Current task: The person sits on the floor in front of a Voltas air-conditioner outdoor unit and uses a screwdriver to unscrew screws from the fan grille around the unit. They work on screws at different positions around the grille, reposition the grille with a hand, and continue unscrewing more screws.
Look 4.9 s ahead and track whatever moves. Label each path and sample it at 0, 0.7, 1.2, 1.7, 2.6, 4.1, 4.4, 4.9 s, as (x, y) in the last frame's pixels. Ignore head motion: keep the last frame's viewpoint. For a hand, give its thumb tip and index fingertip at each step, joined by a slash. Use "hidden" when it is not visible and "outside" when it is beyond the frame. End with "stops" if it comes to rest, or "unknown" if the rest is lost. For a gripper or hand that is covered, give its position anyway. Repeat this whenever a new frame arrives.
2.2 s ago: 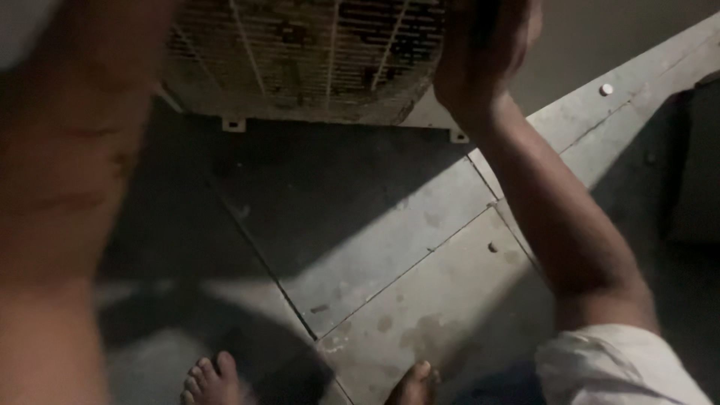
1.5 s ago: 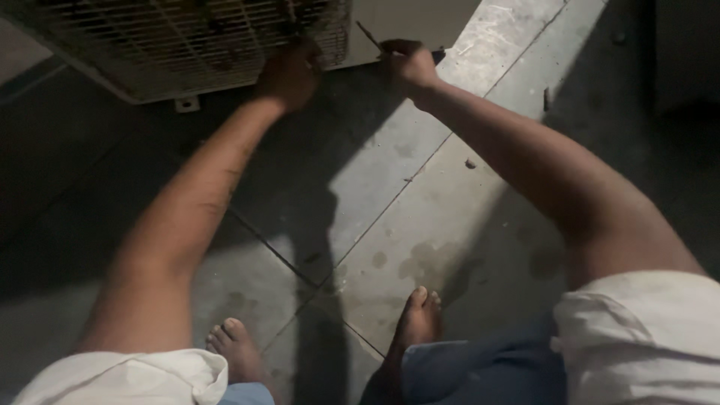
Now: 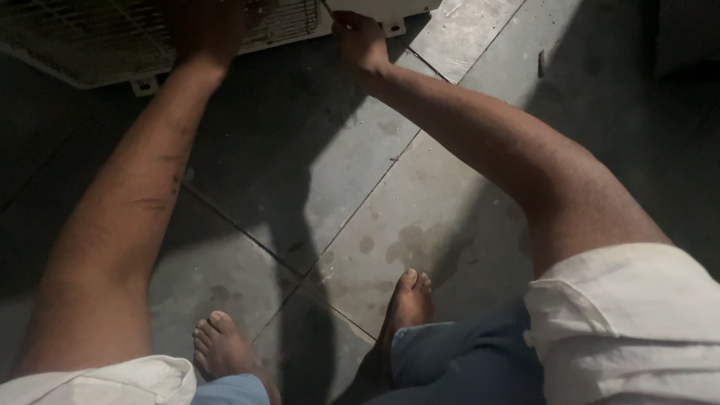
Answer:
screwdriver with dark green handle: (334, 17) (336, 19) (336, 13) (328, 19) (332, 27) (324, 42) (340, 31) (342, 24)
wire fan grille: (135, 34) (129, 40) outside outside outside stops
left hand: outside outside outside outside outside outside outside/(351, 1) outside
right hand: (322, 4)/outside (325, 9)/outside (328, 28)/(332, 31) (316, 21)/(318, 17) (324, 24)/(334, 28) (337, 9)/(315, 32) (325, 12)/(334, 22) (333, 6)/(344, 13)

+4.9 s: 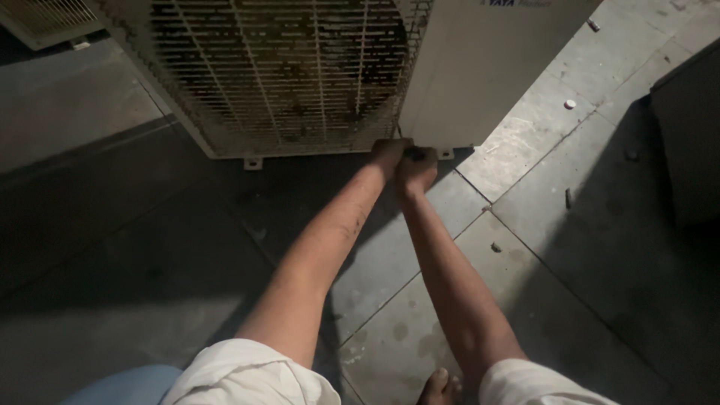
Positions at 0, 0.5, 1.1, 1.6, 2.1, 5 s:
screwdriver with dark green handle: (409, 150) (405, 152) (395, 167) (394, 154) (349, 193) hidden
left hand: (424, 126)/(421, 136) (421, 126)/(417, 135) (419, 133)/(417, 140) (404, 131)/(405, 131) (365, 182)/(363, 182) outside
right hand: (406, 138)/(412, 143) (407, 139)/(407, 139) (399, 140)/(392, 139) (410, 121)/(408, 120) (448, 161)/(444, 167) unknown

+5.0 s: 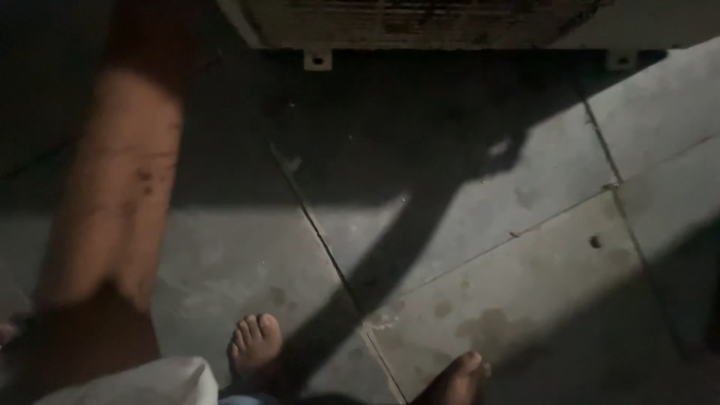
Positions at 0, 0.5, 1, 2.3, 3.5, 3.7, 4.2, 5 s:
screwdriver with dark green handle: hidden outside (421, 125) (289, 107) (284, 108) (285, 107) (286, 106) (305, 110)
left hand: (263, 318)/(258, 318) outside outside (275, 42)/(288, 36) (279, 38)/(291, 60) (283, 52)/(297, 62) (282, 47)/(292, 63) (304, 38)/(311, 48)

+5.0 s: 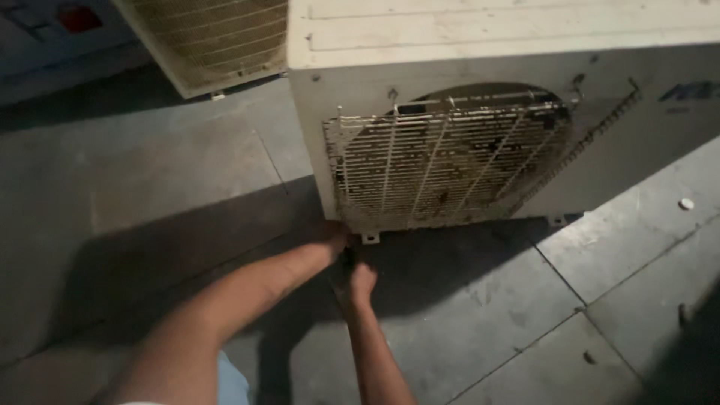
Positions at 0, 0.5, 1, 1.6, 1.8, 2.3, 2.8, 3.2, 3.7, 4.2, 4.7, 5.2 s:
screwdriver with dark green handle: (349, 258) (348, 249) (350, 248) (351, 245) (348, 250) (346, 249) (353, 248) (349, 247) (345, 247) (334, 260) (336, 257) (337, 250)
left hand: (352, 217)/(355, 222) (351, 219)/(358, 222) (357, 212)/(366, 214) (369, 215)/(375, 219) (366, 218)/(363, 214) (371, 227)/(367, 228) (364, 226)/(366, 230) (346, 212)/(354, 219) (343, 203)/(353, 209) (350, 217)/(356, 213) (343, 205)/(351, 210) (339, 193)/(342, 195)
right hand: (350, 246)/(344, 251) (344, 239)/(341, 244) (349, 236)/(339, 241) (350, 237)/(346, 243) (355, 234)/(344, 235) (342, 241)/(342, 241) (345, 239)/(350, 237) (347, 238)/(347, 233) (340, 236)/(338, 229) (340, 237)/(327, 237) (346, 234)/(337, 233) (346, 233)/(338, 232)

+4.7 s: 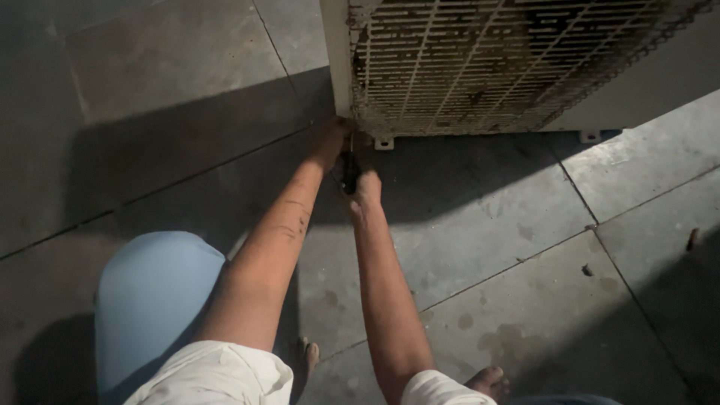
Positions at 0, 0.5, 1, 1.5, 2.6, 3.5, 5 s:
screwdriver with dark green handle: (350, 166) (351, 159) (352, 162) (350, 162) (350, 162) (362, 169) (488, 172)
left hand: (362, 107)/(371, 114) (358, 92)/(361, 95) (357, 95)/(361, 99) (365, 113)/(375, 97) (366, 112)/(374, 90) (358, 95)/(365, 94) (438, 140)/(441, 133)
right hand: (362, 142)/(352, 140) (362, 141)/(352, 139) (367, 135)/(355, 134) (357, 147)/(345, 145) (357, 143)/(347, 142) (358, 171)/(372, 168) (492, 162)/(488, 155)

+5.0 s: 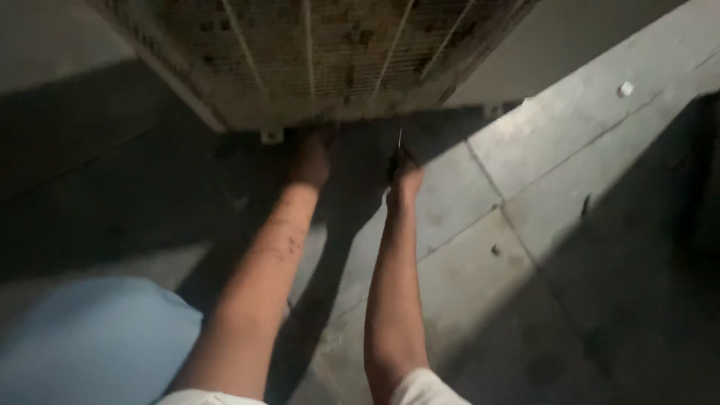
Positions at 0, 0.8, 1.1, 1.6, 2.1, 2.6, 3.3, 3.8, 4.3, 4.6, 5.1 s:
screwdriver with dark green handle: (397, 155) outside outside outside outside outside outside (526, 126) (447, 185) (433, 180) (442, 165)
wire fan grille: (326, 58) (326, 58) (326, 58) (326, 58) (326, 58) outside outside outside (379, 80) stops
left hand: (335, 126)/(340, 116) (424, 58)/(410, 28) outside outside outside outside outside unknown
right hand: (400, 144)/(396, 136) outside outside outside outside outside outside (520, 110)/(504, 114) (432, 171)/(426, 175) (416, 167)/(410, 172) (428, 164)/(424, 165)

